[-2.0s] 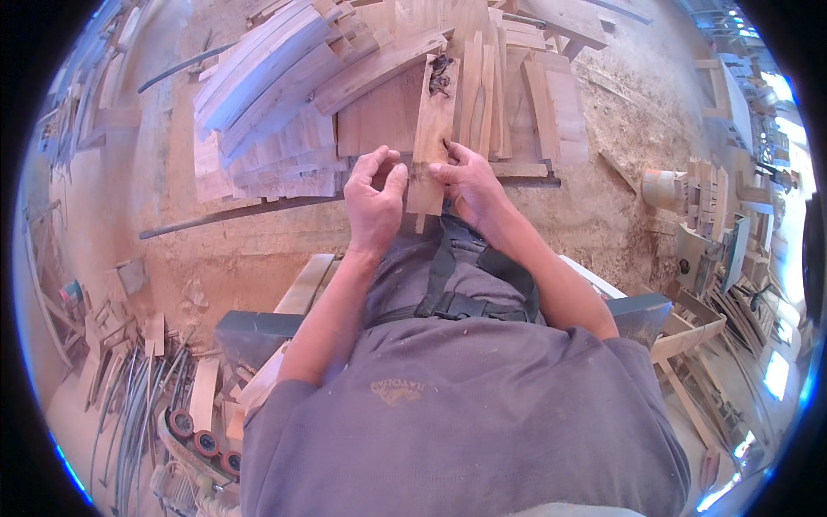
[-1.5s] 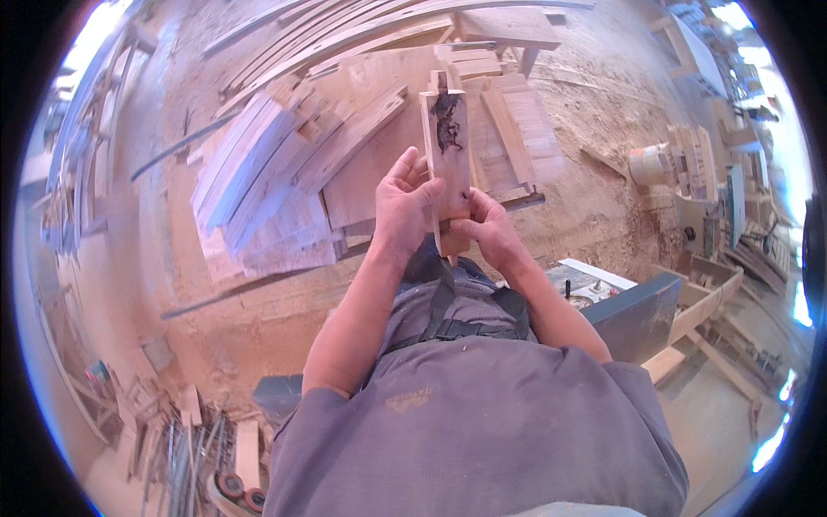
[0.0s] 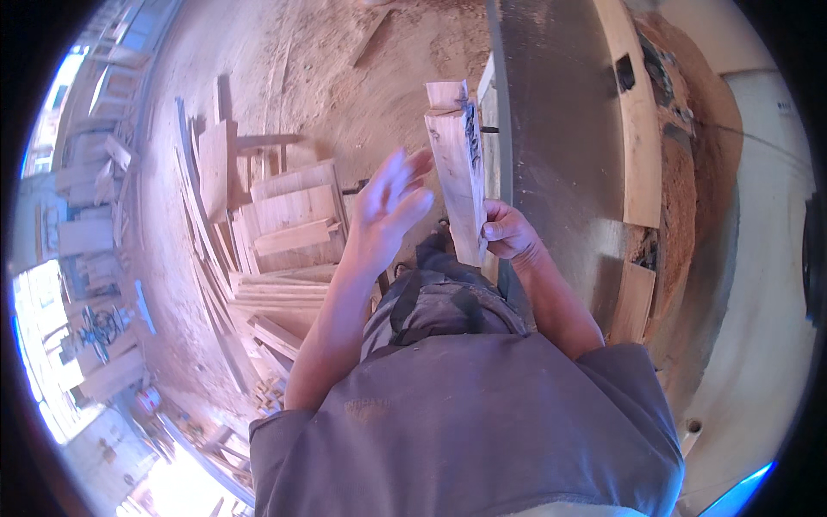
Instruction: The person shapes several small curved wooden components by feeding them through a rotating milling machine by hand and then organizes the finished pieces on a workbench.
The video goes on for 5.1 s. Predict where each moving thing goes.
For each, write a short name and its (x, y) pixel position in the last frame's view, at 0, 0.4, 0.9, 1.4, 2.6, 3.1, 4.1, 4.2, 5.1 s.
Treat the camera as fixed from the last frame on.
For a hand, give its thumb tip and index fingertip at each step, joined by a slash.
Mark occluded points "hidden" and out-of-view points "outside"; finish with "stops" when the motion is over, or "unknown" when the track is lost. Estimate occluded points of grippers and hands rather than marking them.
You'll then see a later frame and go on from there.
curved wooden piece with dark knot: (457, 171) (524, 176) (561, 146) (607, 145) (613, 114) (612, 95) (602, 55) (600, 51) (578, 38)
left hand: (422, 198)/(406, 154) (519, 204)/(526, 165) (556, 157)/(571, 133) (609, 157)/(597, 146) (605, 105)/(596, 104) (605, 84)/(600, 86) (597, 41)/(591, 41) (595, 36)/(589, 36) (572, 29)/(569, 32)
right hand: (489, 230)/(458, 221) (539, 234)/(515, 197) (561, 204)/(555, 171) (611, 200)/(624, 182) (609, 139)/(612, 132) (608, 115)/(612, 109) (597, 60)/(597, 57) (594, 57)/(597, 51) (558, 44)/(563, 33)

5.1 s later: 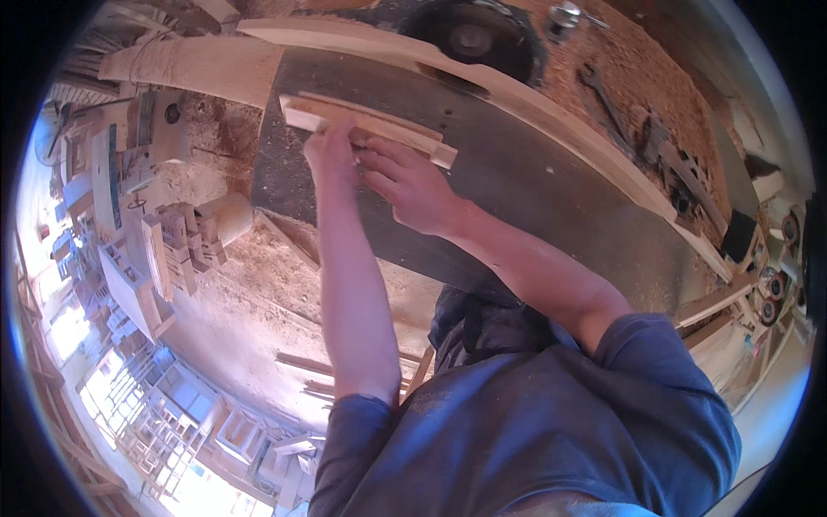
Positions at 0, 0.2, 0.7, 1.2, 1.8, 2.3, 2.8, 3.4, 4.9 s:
curved wooden piece with dark knot: (368, 127) (448, 150) (486, 123) (418, 89) (341, 75) (419, 190) (716, 287) (708, 271) hidden
left hand: (349, 120)/(351, 122) (437, 140)/(432, 142) (462, 111)/(451, 105) (386, 78)/(385, 77) (305, 58)/(313, 59) (401, 190)/(412, 176) (674, 319)/(675, 288) (572, 320)/(560, 301) (583, 452)/(584, 463)
right hand: (385, 186)/(368, 177) (474, 204)/(457, 191) (517, 168)/(506, 156) (432, 124)/(422, 116) (321, 101)/(317, 91) (441, 240)/(445, 212) (688, 313)/(717, 305) (702, 267)/(733, 273) (551, 322)/(534, 303)

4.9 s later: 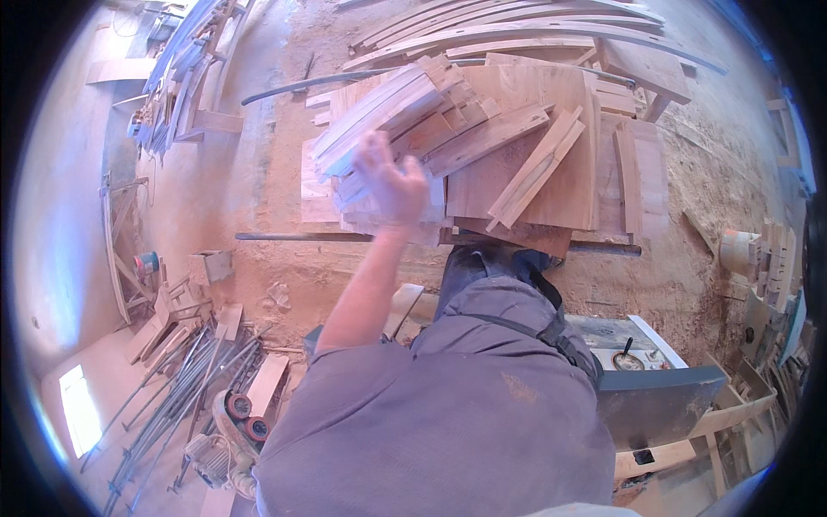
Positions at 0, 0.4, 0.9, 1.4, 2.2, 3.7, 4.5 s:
bundle of curved wooden pieces: (377, 119) (391, 110) (494, 156) (542, 147) (529, 182) (562, 155) (562, 155)
curved wooden piece with dark streak: (536, 168) (536, 168) (536, 168) (536, 168) (598, 193) (583, 186) (582, 189)
curved wooden piece with small knots: (488, 138) (488, 138) (488, 138) (488, 138) (488, 138) (493, 136) (505, 142)
left hand: (410, 158)/(382, 132) (379, 142)/(359, 94) (508, 176)/(475, 131) (556, 181)/(530, 132) (535, 210)/(501, 161) (456, 181)/(438, 154) (461, 170)/(486, 180)
right hand: (581, 347)/(589, 341) (576, 342)/(581, 335) (576, 316)/(583, 299) (568, 302)/(573, 285) (590, 253)/(595, 228) (563, 251)/(585, 216) (562, 245)/(587, 208)

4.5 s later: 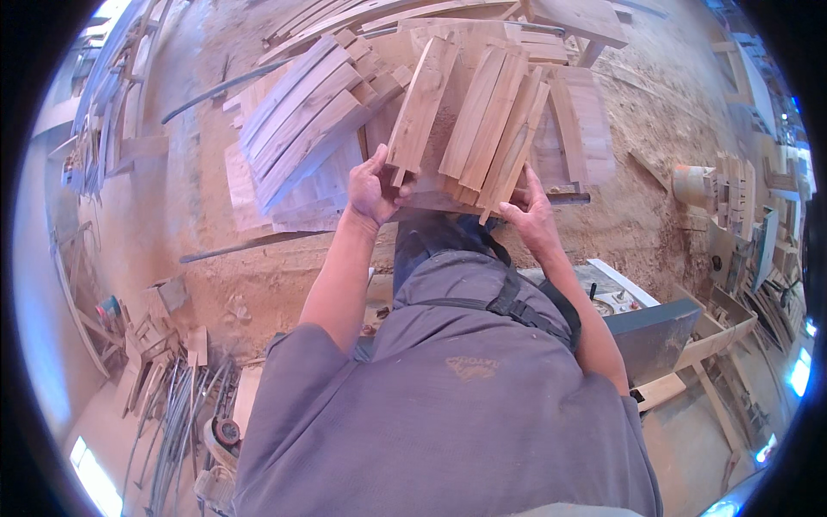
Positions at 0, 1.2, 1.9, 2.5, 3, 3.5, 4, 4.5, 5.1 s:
curved wooden piece with small knots: (420, 109) (448, 98) (448, 98) hidden hidden hidden hidden hidden hidden
curved wooden piece with tenons: (310, 150) (333, 139) (521, 142) (572, 165) (623, 244) (628, 330) (600, 378) (585, 392) (585, 395)
left hand: (381, 145)/(409, 151) (325, 194)/(312, 173) (449, 164)/(460, 136) (489, 110)/(487, 82) (625, 190)/(633, 171) (672, 282)/(658, 315) (626, 376)/(616, 381) (594, 393)/(595, 391) (581, 395)/(584, 388)
right hand: (501, 206)/(524, 163) (515, 202)/(529, 169) (552, 140)/(547, 125) (613, 230)/(635, 185) (605, 304)/(635, 303) (566, 364)/(599, 377) (546, 386)/(551, 388) (531, 401)/(530, 403) (565, 401)/(575, 401)

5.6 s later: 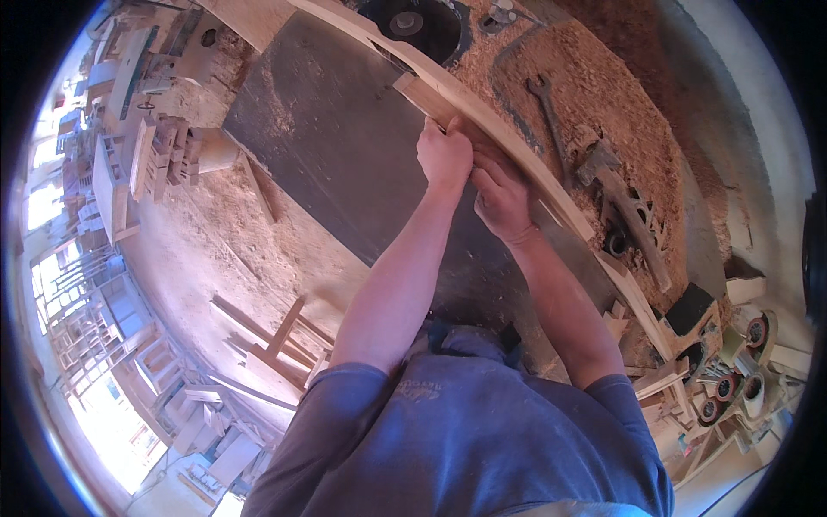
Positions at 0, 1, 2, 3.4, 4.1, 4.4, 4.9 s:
curved wooden piece with dark knot: (614, 323) (614, 323) (614, 323) (614, 323) (614, 323) (614, 323) (590, 354)
curved wooden piece with tenons: (455, 123) (424, 97) (379, 63) (330, 136) (595, 346) (629, 371) (612, 364)
left hand: (457, 120)/(445, 120) (411, 85)/(404, 88) (363, 47)/(358, 58) (324, 116)/(326, 121) (595, 360)/(593, 333) (618, 381)/(618, 348) (592, 348)/(591, 317)
right hand: (484, 176)/(471, 168) (434, 139)/(425, 131) (371, 90)/(366, 85) (323, 164)/(328, 143) (566, 386)/(586, 384) (593, 401)/(626, 398) (600, 387)/(616, 378)

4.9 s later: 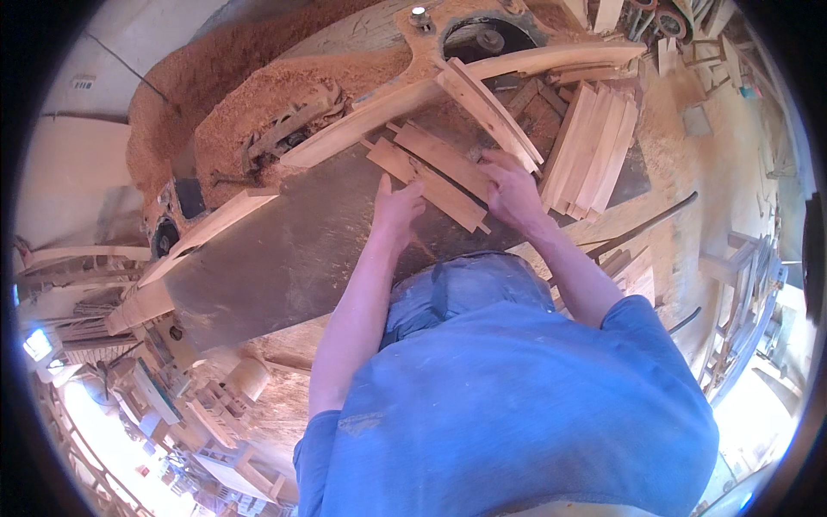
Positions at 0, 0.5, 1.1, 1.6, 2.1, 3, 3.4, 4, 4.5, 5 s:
grooved curved wooden piece: (488, 114) (462, 131) hidden hidden hidden hidden hidden hidden hidden hidden
curved wooden piece with brown knot: hidden hidden hidden hidden hidden (585, 397) (570, 411) (537, 419) (508, 424) (499, 435)
pale curved wooden piece: hidden hidden hidden hidden (580, 391) (580, 391) (580, 391) (580, 391) (571, 392) (564, 398)
left hand: (420, 181)/(403, 170) (394, 225)/(381, 216) (373, 256)/(357, 246) (373, 365)/(362, 362) (540, 418)/(543, 430) (608, 355)/(613, 372) (568, 367)/(570, 387) (585, 373)/(599, 383) (584, 357)/(596, 357) (578, 363)/(566, 368)
right hand: (497, 178)/(485, 155) (490, 170)/(496, 124) (422, 181)/(392, 137) (365, 215)/(330, 201) (353, 262)/(332, 275) (557, 400)/(548, 393) (559, 420)/(573, 404) (532, 438)/(543, 417) (515, 423)/(493, 440) (498, 443)/(486, 458)

